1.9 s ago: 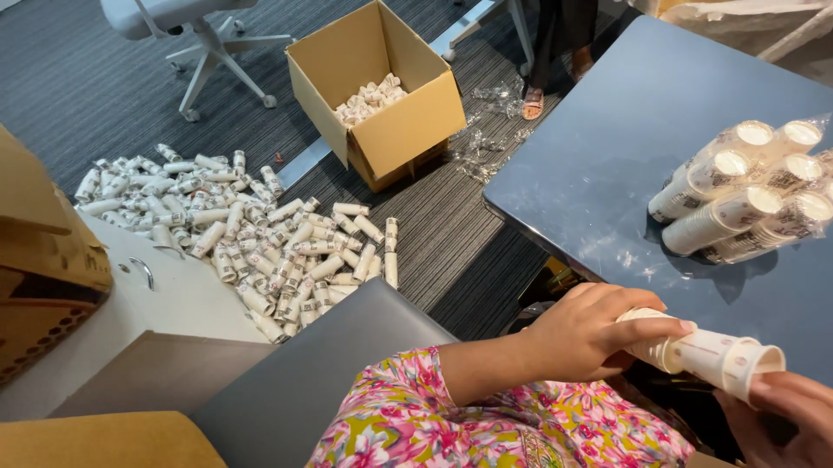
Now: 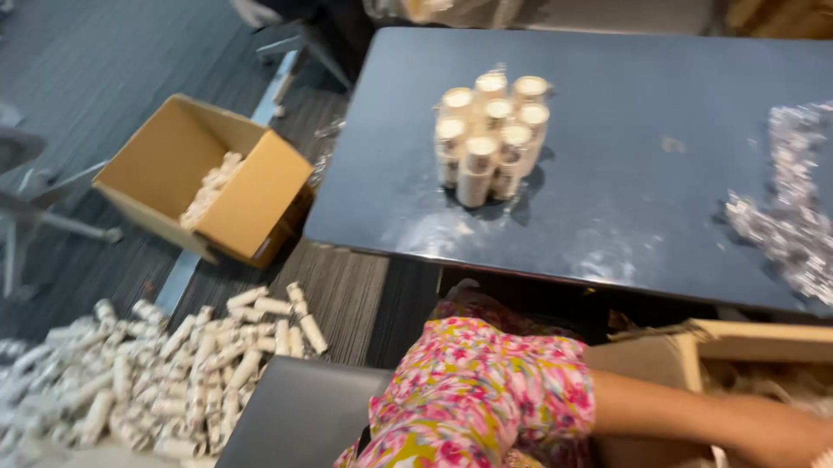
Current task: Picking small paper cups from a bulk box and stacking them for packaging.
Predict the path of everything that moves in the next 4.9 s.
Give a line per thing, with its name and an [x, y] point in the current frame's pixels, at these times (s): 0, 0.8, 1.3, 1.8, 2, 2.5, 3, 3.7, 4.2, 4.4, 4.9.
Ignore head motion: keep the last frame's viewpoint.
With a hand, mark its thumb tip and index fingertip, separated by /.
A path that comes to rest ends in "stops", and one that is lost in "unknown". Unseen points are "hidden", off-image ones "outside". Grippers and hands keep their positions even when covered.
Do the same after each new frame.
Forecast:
stack of white paper cups: hidden [767, 407] [774, 392] [773, 389] [776, 393] [769, 401] [777, 397] [782, 390] [773, 401] [776, 413] [795, 376]
small printed paper cup: hidden hidden hidden hidden hidden hidden hidden [816, 414] [804, 396] hidden hidden
left hand: outside [752, 448]/[822, 359] [762, 425]/[822, 364] [760, 424]/[824, 359] [761, 434]/[823, 354] [757, 435]/[818, 378] [773, 435]/[823, 365] [790, 438]/[814, 351] [788, 448]/[819, 349] [793, 434]/[829, 388] [805, 396]/[817, 335]
right hand: [663, 364]/[657, 348] [803, 404]/[802, 393] [650, 433]/[655, 431] outside [828, 418]/outside [684, 417]/[689, 419] [663, 415]/[672, 406] [798, 419]/[824, 379] [818, 423]/[810, 371] [789, 441]/[808, 382] [616, 398]/[625, 381]

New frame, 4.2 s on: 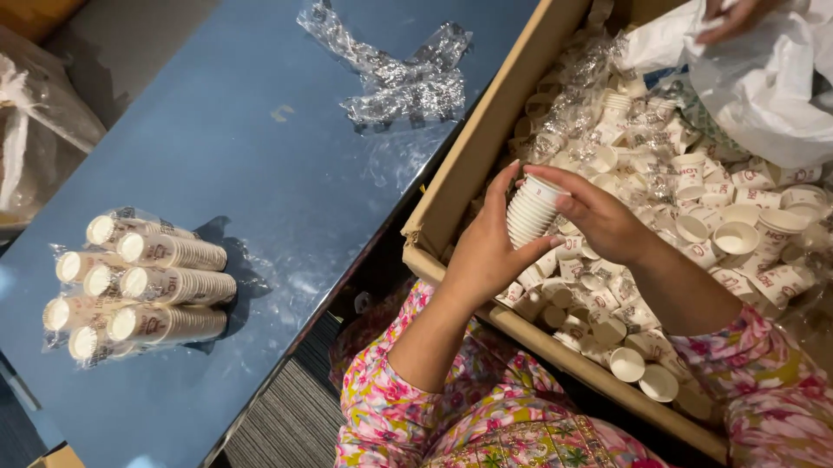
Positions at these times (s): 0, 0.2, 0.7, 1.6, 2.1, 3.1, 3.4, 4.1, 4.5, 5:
stack of white paper cups: [531, 213] [540, 218] [514, 193] [515, 198] [514, 198] [526, 211] [525, 204] [509, 211] [503, 212] [502, 215]
left hand: [557, 238]/[510, 161] [549, 228]/[541, 176] [526, 201]/[500, 154] [533, 207]/[505, 156] [529, 207]/[501, 158] [542, 228]/[512, 158] [531, 217]/[515, 164] [482, 217]/[466, 171] [475, 219]/[453, 163] [476, 212]/[459, 164]
right hand: [560, 201]/[538, 167] [560, 228]/[543, 175] [506, 281]/[499, 264] [537, 244]/[536, 231] [541, 228]/[539, 215] [561, 197]/[553, 166] [554, 223]/[539, 175] [518, 253]/[523, 178] [515, 253]/[514, 186] [515, 256]/[512, 190]

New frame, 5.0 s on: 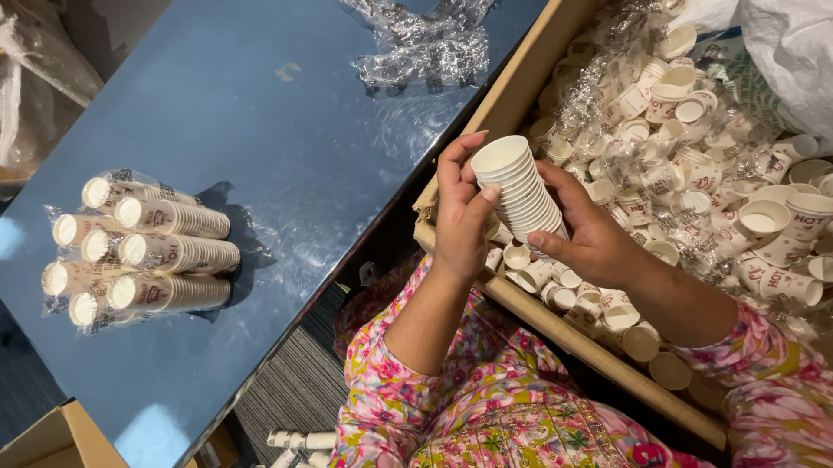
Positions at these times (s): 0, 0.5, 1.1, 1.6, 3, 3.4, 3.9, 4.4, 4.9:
left hand: [494, 189]/[477, 135] [504, 200]/[473, 131] [497, 195]/[467, 133] [498, 194]/[467, 134] [495, 192]/[475, 133] [504, 203]/[470, 131] [505, 203]/[471, 133] [504, 200]/[465, 134] [509, 198]/[459, 132]
right hand: [533, 237]/[532, 165] [546, 231]/[543, 162] [543, 233]/[540, 166] [542, 234]/[538, 166] [539, 236]/[534, 169] [541, 232]/[536, 166] [537, 235]/[532, 170] [534, 242]/[533, 172] [538, 245]/[552, 171]

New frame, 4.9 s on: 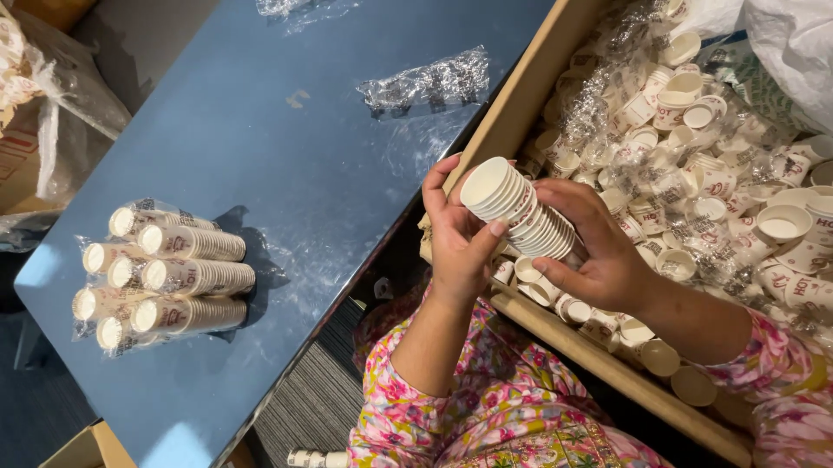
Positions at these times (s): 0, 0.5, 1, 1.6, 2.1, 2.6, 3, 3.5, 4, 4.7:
stack of white paper cups: [521, 213] [525, 207] [526, 203] [522, 205] [522, 206] [520, 213] [517, 225] [532, 246] [530, 243] [523, 249]
left hand: [503, 221]/[454, 156] [505, 212]/[452, 157] [515, 220]/[450, 152] [502, 211]/[458, 148] [500, 209]/[484, 150] [492, 208]/[495, 154] [478, 214]/[485, 167] [515, 231]/[506, 196] [502, 236]/[517, 189] [500, 231]/[518, 188]
right hand: [537, 265]/[545, 192] [540, 257]/[546, 187] [541, 248]/[547, 177] [543, 260]/[547, 188] [532, 259]/[545, 191] [530, 263]/[535, 197] [527, 269]/[531, 204] [536, 284]/[555, 182] [535, 275]/[545, 177] [528, 289]/[548, 189]

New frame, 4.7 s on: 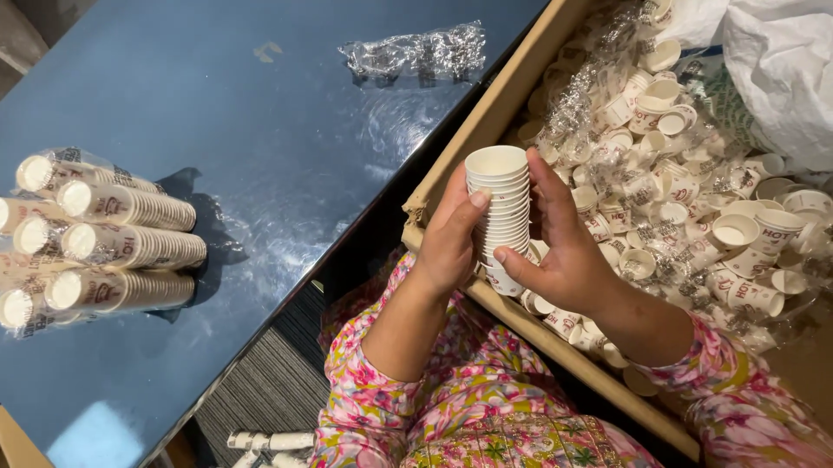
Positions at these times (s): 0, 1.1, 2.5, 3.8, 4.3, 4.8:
left hand: [483, 193]/[503, 154] [475, 190]/[498, 150] [486, 201]/[498, 143] [515, 222]/[496, 136] [511, 213]/[490, 134] [511, 212]/[491, 133]
right hand: [502, 256]/[536, 155] [494, 258]/[524, 184] [501, 256]/[532, 215] [514, 252]/[544, 216] stops

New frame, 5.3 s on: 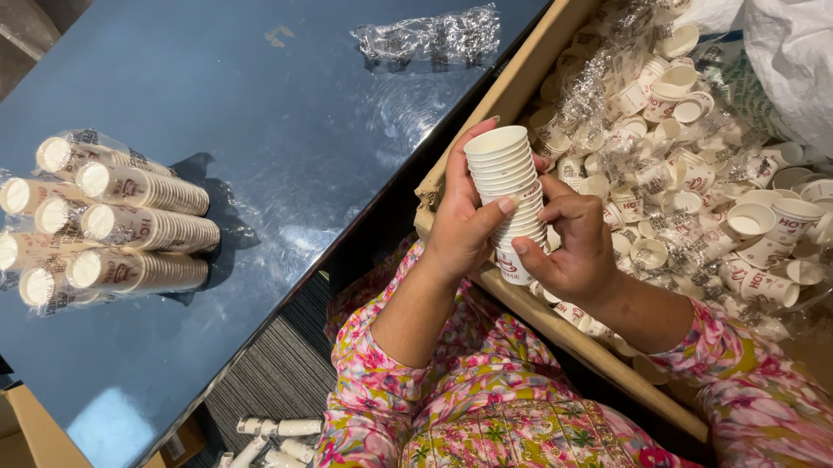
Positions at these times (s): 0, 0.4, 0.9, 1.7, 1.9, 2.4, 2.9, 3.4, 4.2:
stack of white paper cups: [509, 199] [505, 198] [506, 199] [505, 202] [506, 203] [510, 195] [511, 194] [516, 200] [555, 213]
left hand: [512, 200]/[495, 120] [508, 195]/[487, 119] [507, 194]/[485, 117] [504, 189]/[478, 114] [509, 199]/[465, 113] [523, 168]/[495, 121] [524, 165]/[505, 119] [535, 176]/[513, 120] [570, 237]/[547, 127]
right hand: [519, 245]/[549, 214] [517, 250]/[549, 212] [519, 257]/[556, 215] [550, 242]/[555, 218] [556, 238]/[569, 199] [573, 160]/[570, 129] [538, 215]/[545, 200] [588, 152]/[607, 94] [613, 204]/[583, 144]

